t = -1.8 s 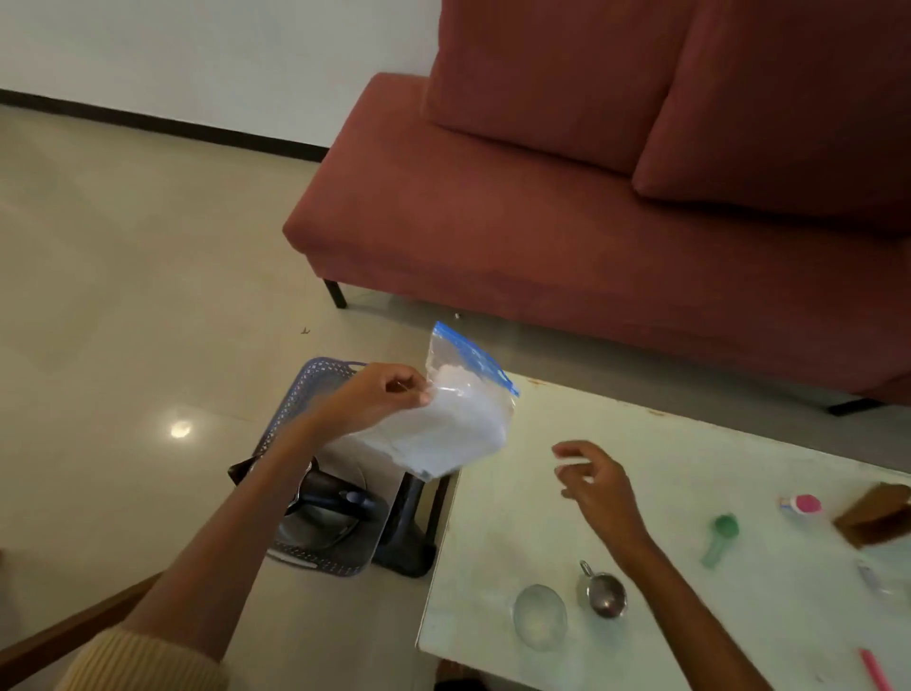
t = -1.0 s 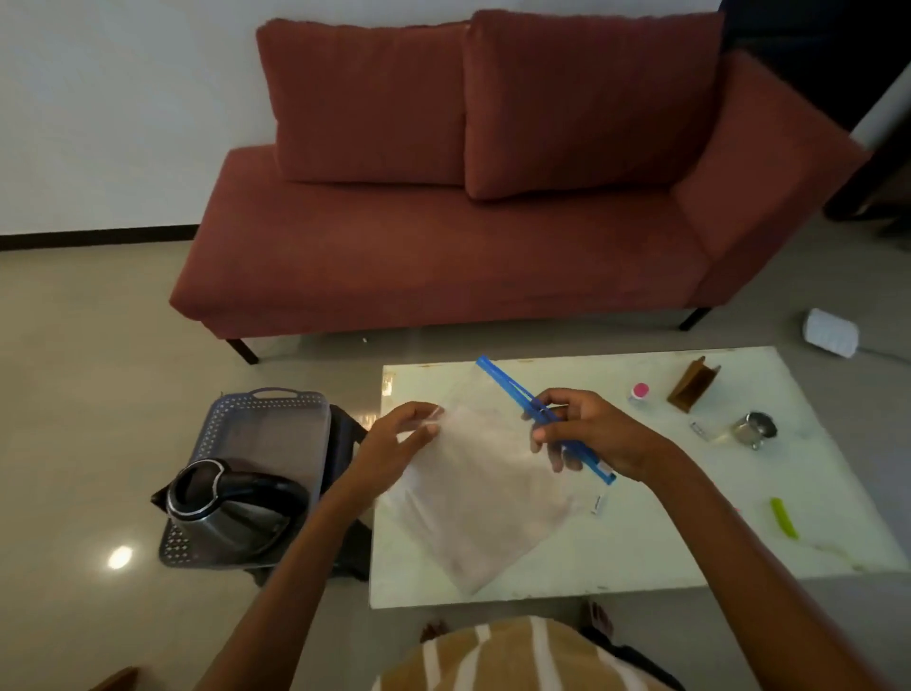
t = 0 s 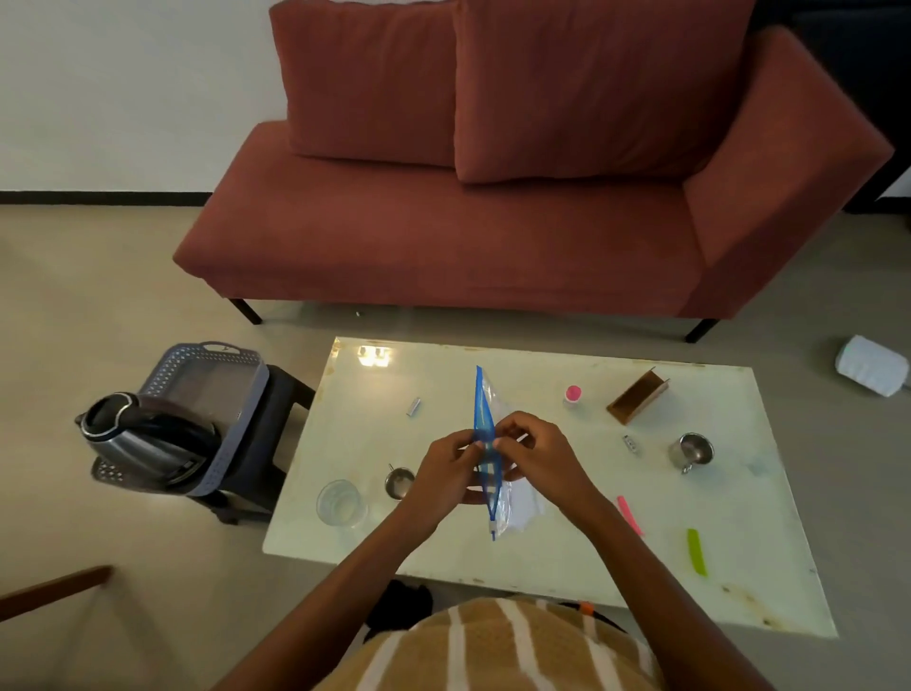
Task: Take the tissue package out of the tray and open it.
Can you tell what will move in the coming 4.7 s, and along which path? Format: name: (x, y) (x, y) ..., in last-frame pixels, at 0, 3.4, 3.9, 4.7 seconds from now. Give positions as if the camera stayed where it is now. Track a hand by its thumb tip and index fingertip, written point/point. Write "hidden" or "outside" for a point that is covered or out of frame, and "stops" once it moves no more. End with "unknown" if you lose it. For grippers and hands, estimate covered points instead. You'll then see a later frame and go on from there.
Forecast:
clear zip bag with blue seal: (498, 463) (458, 460) (456, 458) (433, 451)
stack of white tissues: (520, 499) (457, 461) (469, 451) (514, 413)
left hand: (481, 441)/(494, 436) (368, 429)/(386, 428) (373, 439)/(387, 430) (378, 451)/(376, 428)

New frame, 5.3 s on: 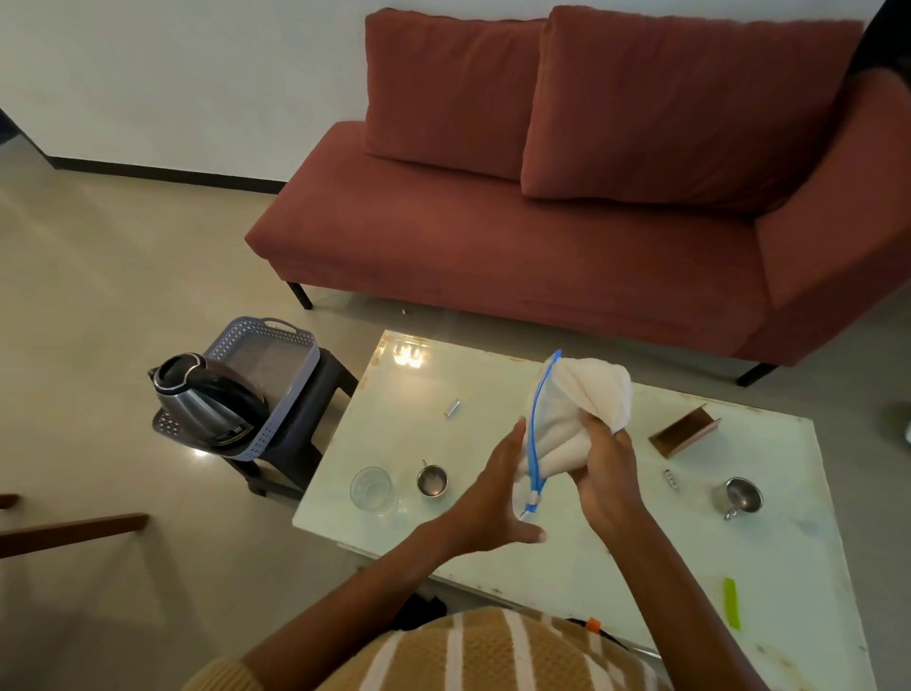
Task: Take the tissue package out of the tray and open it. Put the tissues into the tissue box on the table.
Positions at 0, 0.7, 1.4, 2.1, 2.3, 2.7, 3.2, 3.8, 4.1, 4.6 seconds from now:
clear zip bag with blue seal: (532, 449) (522, 465) (528, 493) (450, 392) (403, 371) (414, 424) stops
stack of white tissues: (581, 413) (595, 457) (680, 413) (613, 434) (554, 402) (507, 424) (486, 413) (497, 447) (554, 442) (577, 453)
left hand: (556, 527)/(532, 422) (493, 475)/(506, 433) (511, 463)/(522, 462) (428, 380)/(431, 378) (391, 375)/(389, 355) (438, 434)/(427, 412) (450, 377)/(480, 391) (461, 409)/(470, 416) (508, 406)/(524, 411) (550, 439)/(561, 431)
right hand: (588, 408)/(576, 405) (601, 438)/(603, 438) (682, 412)/(697, 402) (608, 437)/(622, 419) (553, 408)/(562, 393) (504, 429)/(511, 417) (492, 412)/(495, 388) (528, 435)/(535, 427) (593, 432)/(596, 426) (597, 448)/(620, 425)

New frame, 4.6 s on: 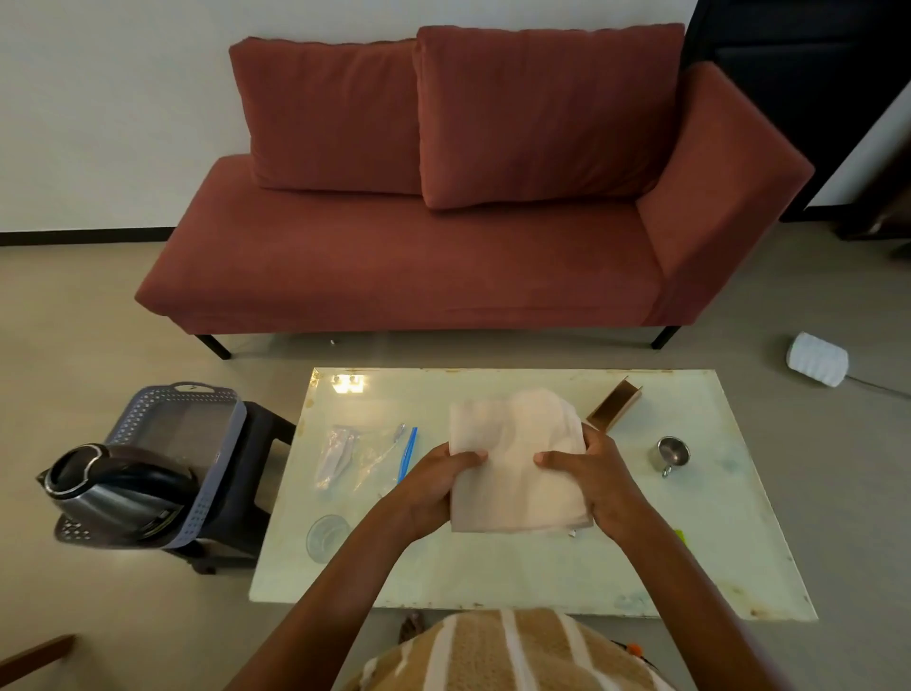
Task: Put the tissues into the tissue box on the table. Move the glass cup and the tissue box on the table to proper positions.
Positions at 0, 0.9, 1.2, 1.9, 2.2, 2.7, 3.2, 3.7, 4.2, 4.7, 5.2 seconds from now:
stack of white tissues: (517, 462) (494, 468) (503, 470) (523, 449) (547, 440) (621, 419) (624, 397) (613, 402) stops
clear glass cup: (329, 537) (329, 537) (329, 537) (329, 537) (329, 537) (329, 537) (329, 537) (329, 537) (329, 537) (334, 534) (340, 484)
left hand: (490, 454)/(498, 444) (484, 430)/(508, 436) (480, 425)/(515, 436) (505, 419)/(508, 425) (531, 421)/(538, 420) (583, 428)/(584, 420) (599, 435)/(609, 429) (587, 440)/(600, 434) (426, 491)/(433, 474) (358, 546)/(330, 515) (362, 500)/(342, 462)
right hand: (533, 453)/(551, 424) (474, 458)/(485, 428) (487, 445)/(501, 430) (528, 428)/(538, 427) (552, 430)/(549, 435) (628, 415)/(628, 416) (630, 391)/(631, 395) (628, 387)/(628, 392) (487, 487)/(485, 487) (438, 515)/(435, 519) (500, 457)/(495, 459)

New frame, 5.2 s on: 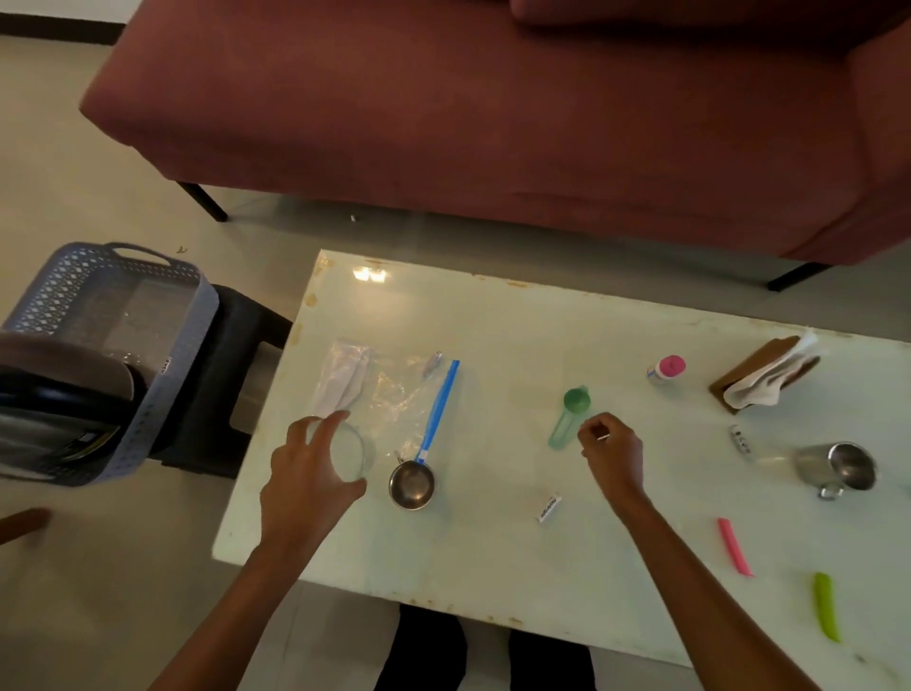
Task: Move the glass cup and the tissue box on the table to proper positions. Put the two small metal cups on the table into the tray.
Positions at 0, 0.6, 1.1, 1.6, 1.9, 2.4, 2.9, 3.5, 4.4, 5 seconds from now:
stack of white tissues: (770, 373) (770, 373) (770, 373) (770, 373) (774, 367) (670, 325) (659, 325) (657, 340) stops
wooden tissue holder: (760, 373) (760, 373) (760, 373) (760, 373) (756, 372) (657, 344) (645, 341) stops
clear glass cup: (339, 452) (559, 343) (585, 330) (588, 329) (583, 330) (587, 323) stops
small bottle with pink cap: (668, 369) (665, 365) (659, 465) (666, 473) stops
small metal cup: (411, 484) (411, 484) (411, 484) (411, 484) (411, 484) (411, 484) (411, 484) (411, 484) (415, 484) (594, 487)
left hand: (371, 478)/(344, 413) (572, 375)/(564, 310) (595, 359)/(593, 302) (601, 358)/(594, 299) (602, 354)/(559, 301) (602, 342)/(566, 294) (604, 338)/(573, 290) (542, 423)/(554, 400) (447, 491)/(406, 476) (626, 507)/(582, 459)
right hand: (585, 434)/(579, 437) (664, 370)/(662, 344) (662, 471)/(649, 460) (768, 358)/(819, 378) (749, 359)/(785, 377) (658, 355)/(681, 347) (646, 349)/(673, 343) (612, 445)/(638, 409) (497, 545)/(494, 504) (707, 517)/(696, 495)

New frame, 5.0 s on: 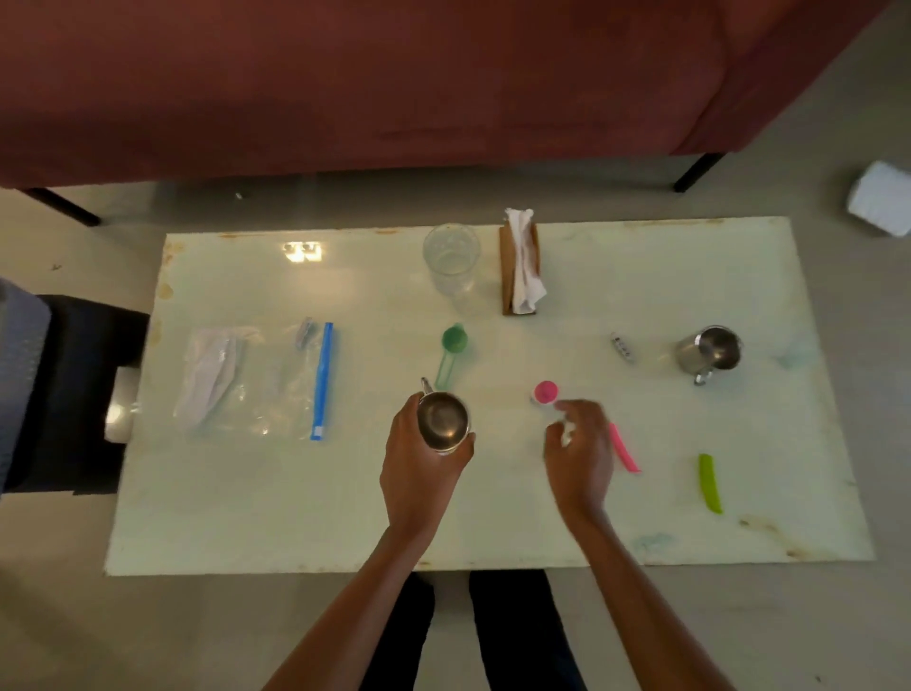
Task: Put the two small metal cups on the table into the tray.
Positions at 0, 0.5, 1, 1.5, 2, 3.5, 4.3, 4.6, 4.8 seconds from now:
small metal cup: (443, 422) (546, 381) (511, 390) outside outside outside outside outside outside
small metal cup: (712, 349) (704, 343) (670, 356) (296, 608) outside outside outside outside outside
left hand: (478, 435)/(432, 396) (580, 393)/(530, 361) (565, 411)/(507, 363) outside/(42, 678) outside outside outside outside outside
right hand: (563, 426)/(556, 407) (682, 361)/(708, 325) (664, 381)/(664, 321) outside/(246, 543) outside outside outside outside outside

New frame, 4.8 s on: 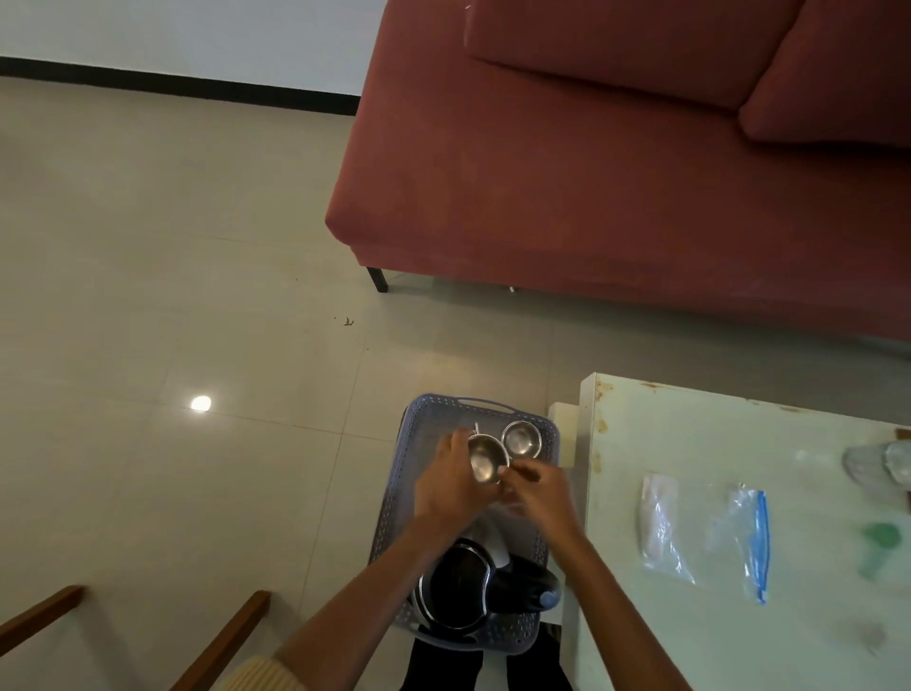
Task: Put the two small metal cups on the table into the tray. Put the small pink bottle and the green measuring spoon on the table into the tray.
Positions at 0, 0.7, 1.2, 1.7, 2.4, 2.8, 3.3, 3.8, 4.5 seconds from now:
small metal cup: (485, 459) (511, 493) (515, 486) (514, 485) (522, 488) (515, 478) stops
left hand: (509, 481)/(474, 435) (493, 492)/(490, 475) (513, 497)/(504, 501) (524, 503)/(512, 504) (529, 485)/(530, 483) (608, 531)/(606, 527) outside outside outside
right hand: (499, 472)/(494, 472) (535, 473)/(532, 467) (525, 475)/(526, 451) (528, 473)/(533, 461) (544, 480)/(539, 469) (638, 538)/(622, 543) outside outside outside

